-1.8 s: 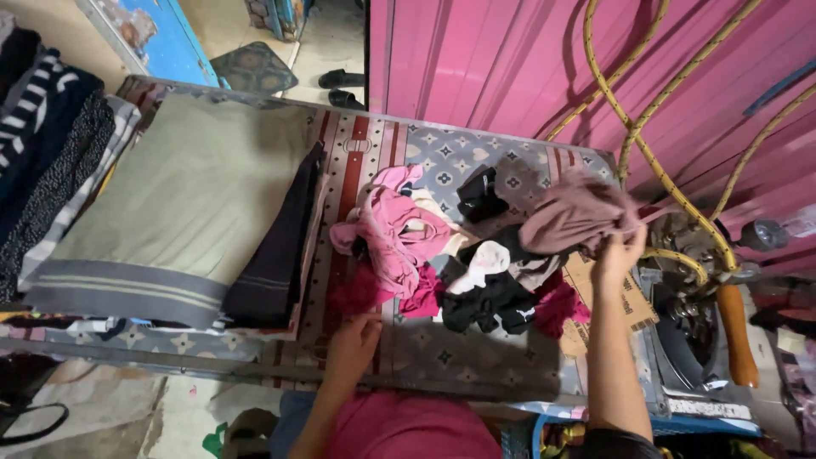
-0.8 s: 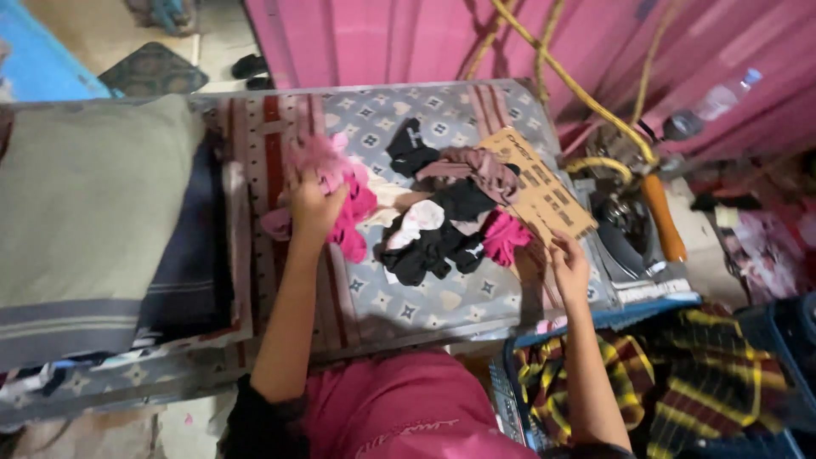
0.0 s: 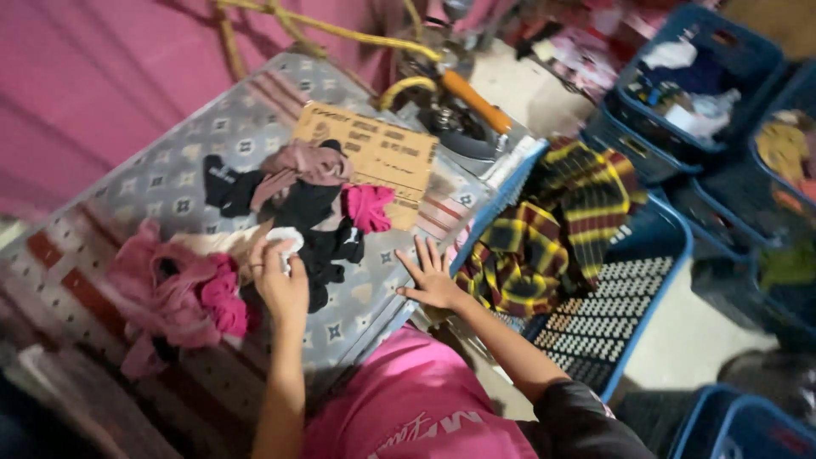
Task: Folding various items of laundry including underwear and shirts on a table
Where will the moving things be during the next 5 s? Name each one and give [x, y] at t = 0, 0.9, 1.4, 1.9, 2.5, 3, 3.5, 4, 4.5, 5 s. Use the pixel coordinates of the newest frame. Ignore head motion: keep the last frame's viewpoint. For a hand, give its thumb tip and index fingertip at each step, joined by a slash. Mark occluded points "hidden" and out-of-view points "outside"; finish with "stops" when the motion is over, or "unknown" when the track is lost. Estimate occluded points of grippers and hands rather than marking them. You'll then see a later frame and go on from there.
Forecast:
mauve underwear: [301, 168] [298, 173] hidden hidden [346, 206] [415, 250] [377, 237] [350, 255] [354, 253] [355, 246]
black underwear: [307, 205] [307, 205] [321, 187] [334, 169] [350, 183] stops
left hand: [291, 255]/[288, 244] [348, 205]/[329, 185] unknown
right hand: [395, 292]/[395, 252] [395, 295]/[396, 255] [398, 299]/[396, 257] [400, 291]/[399, 251] [384, 261]/[385, 210] [457, 247]/[461, 228] [557, 216]/[557, 207] [429, 244]/[438, 233] [408, 309]/[413, 291] [439, 306]/[438, 303]

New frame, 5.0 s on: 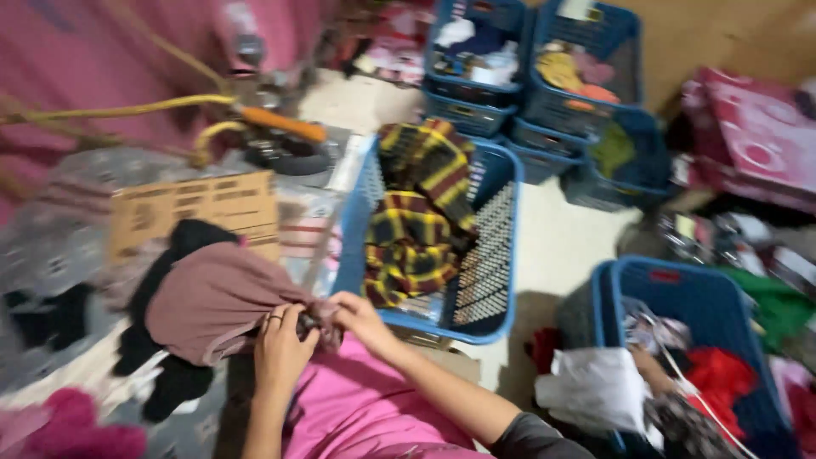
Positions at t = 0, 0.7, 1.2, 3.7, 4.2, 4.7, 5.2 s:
mauve underwear: [227, 301] [365, 305] [332, 304] [325, 300] [322, 300] [241, 331] [135, 332]
left hand: [309, 333]/[300, 310] [289, 312]/[293, 309] unknown
right hand: [331, 314]/[329, 311] [456, 272]/[451, 272] [437, 303]/[431, 268] [425, 284]/[416, 281] [426, 285]/[417, 279] [359, 274]/[355, 238] [230, 256]/[206, 247]

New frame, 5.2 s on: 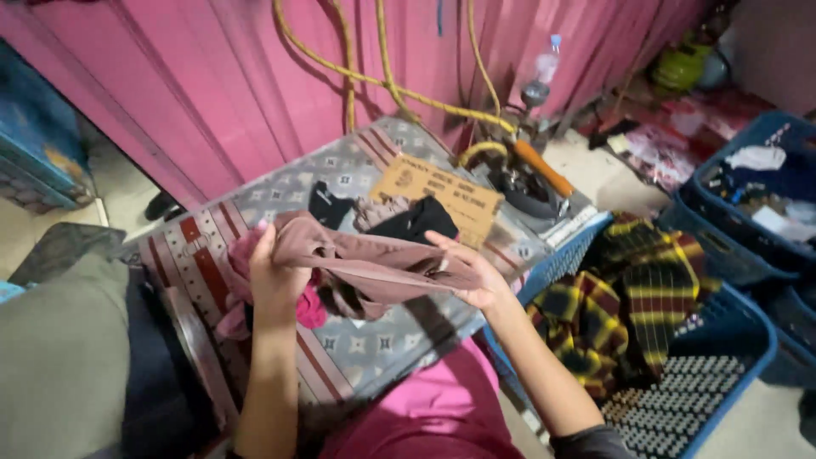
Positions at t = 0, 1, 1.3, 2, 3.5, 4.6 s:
mauve underwear: [370, 265] [433, 238] [411, 265] [397, 326] [393, 385] outside
left hand: [276, 228]/[294, 225] [313, 232]/[342, 224] [318, 210]/[333, 203] [302, 292]/[301, 284] [378, 334]/[366, 319] outside
right hand: [450, 255]/[436, 237] [570, 192]/[562, 191] [511, 264]/[508, 267] [517, 300]/[520, 294] [375, 314]/[369, 308] outside

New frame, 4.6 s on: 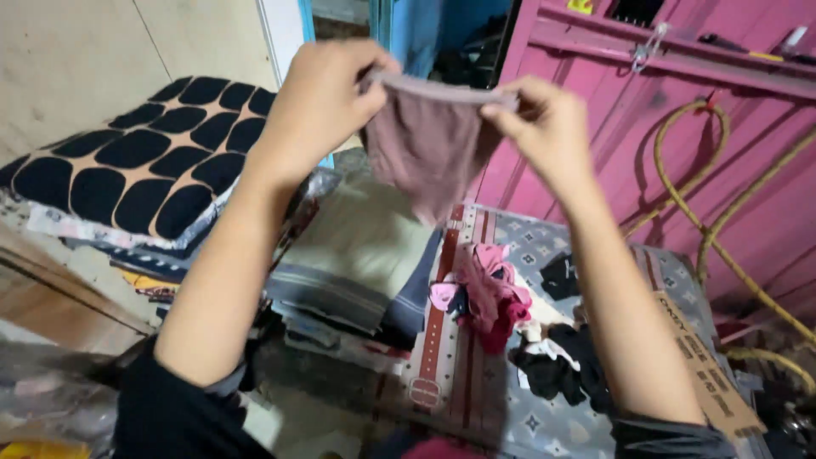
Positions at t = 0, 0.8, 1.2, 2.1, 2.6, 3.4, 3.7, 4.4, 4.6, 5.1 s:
mauve underwear: [431, 143] [380, 243] stops
light pink underwear: [485, 283] [485, 283] [485, 283] [485, 283] [494, 279] [567, 359] outside [600, 419] [604, 419] [568, 358]
left hand: [371, 90]/[394, 81] [326, 282]/[336, 276] [394, 214]/[384, 210] [441, 251]/[448, 200] [513, 282]/[502, 288] [606, 332]/[591, 350] [633, 366]/[625, 379] [632, 359]/[639, 371] [612, 357]/[613, 368] [603, 331]/[587, 285]
right hand: [487, 107]/[490, 101] [406, 308]/[403, 306] [387, 319]/[393, 289] [395, 349]/[393, 322] outside/[551, 451] [635, 358]/[641, 324] [624, 402]/[628, 395] [710, 421]/[682, 430] [754, 445]/[730, 446] outside

